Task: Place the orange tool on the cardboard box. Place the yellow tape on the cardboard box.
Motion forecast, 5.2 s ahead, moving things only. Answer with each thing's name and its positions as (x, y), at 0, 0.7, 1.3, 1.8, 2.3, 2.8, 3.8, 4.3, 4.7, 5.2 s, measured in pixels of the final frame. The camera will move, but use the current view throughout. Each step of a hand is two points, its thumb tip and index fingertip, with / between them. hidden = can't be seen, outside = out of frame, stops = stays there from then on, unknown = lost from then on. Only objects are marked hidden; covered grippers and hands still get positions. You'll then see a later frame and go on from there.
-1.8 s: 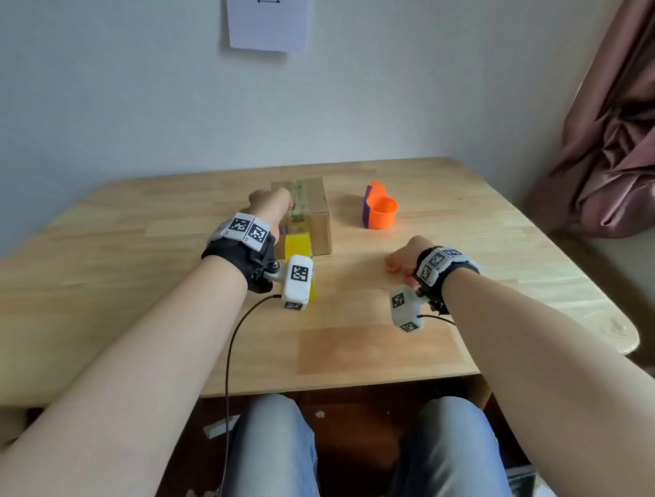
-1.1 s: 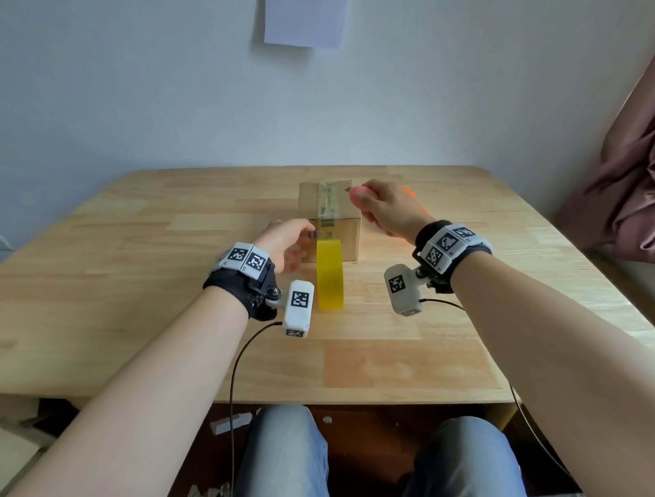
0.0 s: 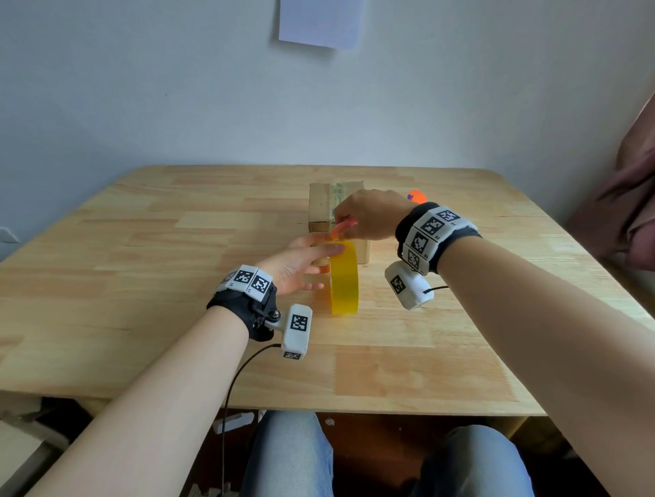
yellow tape roll: (344, 277) (343, 276) (344, 280) (350, 283) (351, 289) (438, 242) (448, 253) (453, 259) stops
small pink-orange cutter: (344, 226) (339, 227) (379, 233) (423, 272) stops
left hand: (346, 250)/(337, 239) (344, 250)/(336, 241) (346, 256)/(338, 243) (347, 256)/(340, 244) (355, 256)/(343, 245) (342, 238)/(337, 249) (337, 241)/(334, 248) (335, 240)/(333, 245) (336, 240)/(332, 244) (324, 255)/(329, 256)
right hand: (337, 230)/(345, 233) (335, 232)/(341, 233) (377, 235)/(393, 240) (422, 278)/(434, 288) (340, 244)/(351, 281) (414, 213)/(426, 223) (366, 202)/(369, 201) (330, 225)/(334, 219) (330, 229)/(335, 219) (330, 240)/(338, 222)

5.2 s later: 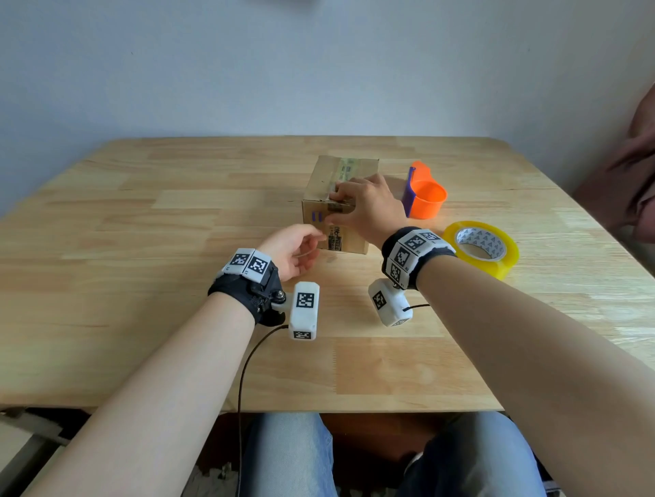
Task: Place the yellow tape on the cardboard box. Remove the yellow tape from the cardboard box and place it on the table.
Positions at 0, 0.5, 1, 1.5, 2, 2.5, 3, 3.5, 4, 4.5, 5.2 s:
brown cardboard box: (340, 203) (341, 203) (343, 202) (345, 201) (354, 193) (338, 194) (321, 192) stops
yellow tape roll: (480, 248) (480, 248) (480, 248) (480, 248) (506, 259) (421, 241) (364, 260) (354, 256) (350, 262) (356, 261) (358, 275)
left hand: (320, 236)/(326, 237) (317, 189)/(314, 187) (324, 195)/(318, 189) (323, 194)/(312, 192) (386, 214)/(388, 214) (395, 207)/(392, 209) (364, 240)/(351, 231) (353, 257)/(345, 241) (358, 270)/(345, 247) (357, 266)/(351, 245) (364, 236)/(361, 239)
right hand: (326, 220)/(334, 199) (330, 227)/(338, 201) (345, 229)/(339, 195) (419, 189)/(398, 181) (468, 246)/(462, 220) (394, 202)/(387, 181) (351, 220)/(349, 211) (340, 228)/(343, 200) (339, 238)/(342, 207) (341, 236)/(350, 207) (342, 222)/(345, 218)

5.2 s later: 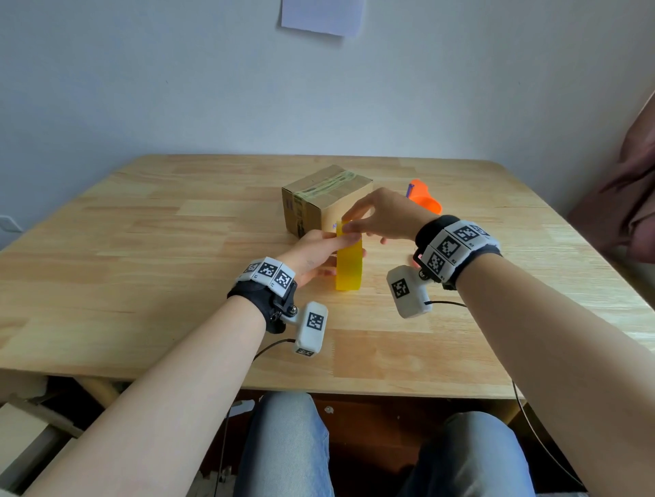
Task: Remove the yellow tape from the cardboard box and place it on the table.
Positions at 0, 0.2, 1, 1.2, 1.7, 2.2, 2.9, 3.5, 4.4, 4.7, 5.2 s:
left hand: (362, 240)/(360, 244) (368, 245)/(363, 245) (375, 239)/(368, 244) (373, 239)/(367, 243) (367, 236)/(364, 240) (364, 236)/(360, 241) (365, 240)/(361, 244) (371, 239)/(366, 243) (379, 238)/(372, 241) stops
right hand: (343, 227)/(346, 224) (352, 223)/(353, 223) (354, 227)/(351, 229) (354, 228)/(352, 230) (349, 226)/(346, 224) (345, 227)/(338, 223) (344, 228)/(343, 224) (350, 224)/(351, 223) (361, 222)/(362, 217) (362, 223)/(361, 222) (364, 225)/(367, 219)

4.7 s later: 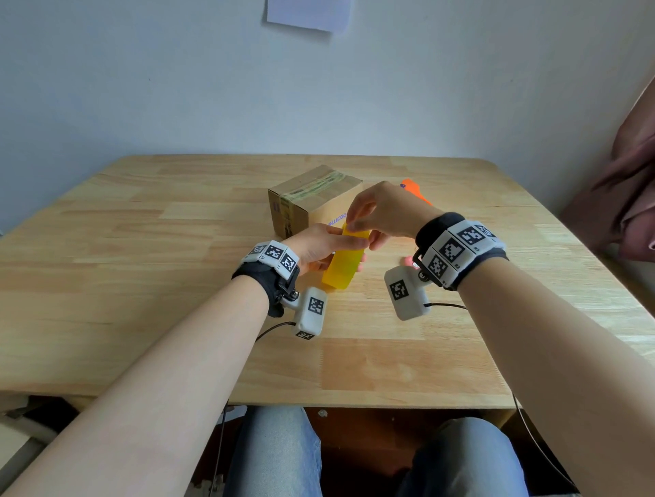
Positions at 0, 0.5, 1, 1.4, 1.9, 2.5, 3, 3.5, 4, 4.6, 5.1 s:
left hand: (368, 242)/(363, 246) (371, 244)/(366, 246) (370, 245)/(366, 245) (366, 243)/(364, 244) (366, 244)/(361, 244) (358, 240)/(357, 246) (360, 233)/(358, 242) (353, 237)/(354, 244) (367, 223)/(350, 239) (368, 223)/(348, 239) (358, 224)/(341, 229)
right hand: (351, 227)/(350, 226) (353, 229)/(356, 222) (354, 225)/(353, 226) (347, 219)/(347, 223) (353, 218)/(351, 218) (350, 213)/(349, 220) (360, 221)/(356, 218) (352, 221)/(352, 219) (360, 210)/(353, 213) (366, 210)/(352, 207) (360, 214)/(344, 194)

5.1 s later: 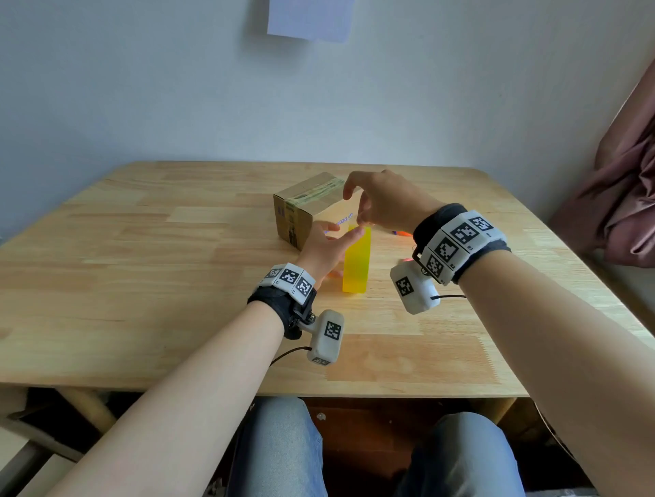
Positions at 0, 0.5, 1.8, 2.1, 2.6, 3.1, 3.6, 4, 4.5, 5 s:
yellow tape roll: (357, 258) (356, 258) (356, 256) (354, 257) (353, 258) (354, 258) (354, 257) (357, 260) (373, 233) (380, 233)
left hand: (360, 226)/(343, 231) (349, 222)/(347, 219) (363, 219)/(365, 219) (362, 216)/(362, 216) (360, 217)/(359, 214) (355, 214)/(356, 216) (352, 218)/(350, 227) (363, 244)/(359, 249) (344, 198)/(346, 216) (308, 201)/(296, 182)
right hand: (362, 217)/(348, 198) (360, 218)/(343, 193) (378, 210)/(344, 180) (366, 216)/(366, 213) (359, 224)/(358, 221) (360, 219)/(362, 220) (362, 217)/(363, 219) (356, 223)/(362, 225) (366, 215)/(377, 225) (362, 233)/(377, 230)

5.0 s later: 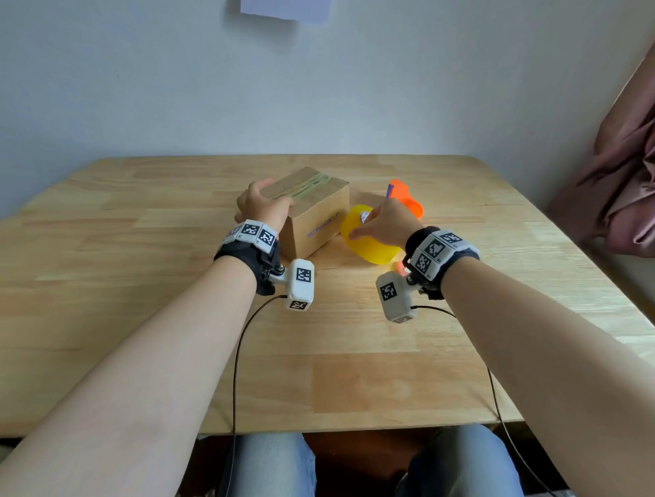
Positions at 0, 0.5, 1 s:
brown cardboard box: (304, 210) (298, 220) (300, 224)
yellow tape roll: (370, 235) (380, 244) (383, 244)
small pink-orange cutter: (399, 267) (399, 267) (407, 279)
left hand: (289, 201)/(275, 180) (304, 214)/(278, 210) (308, 217)/(281, 216)
right hand: (350, 236)/(367, 231) (351, 254)/(373, 244) (408, 276)/(414, 246)

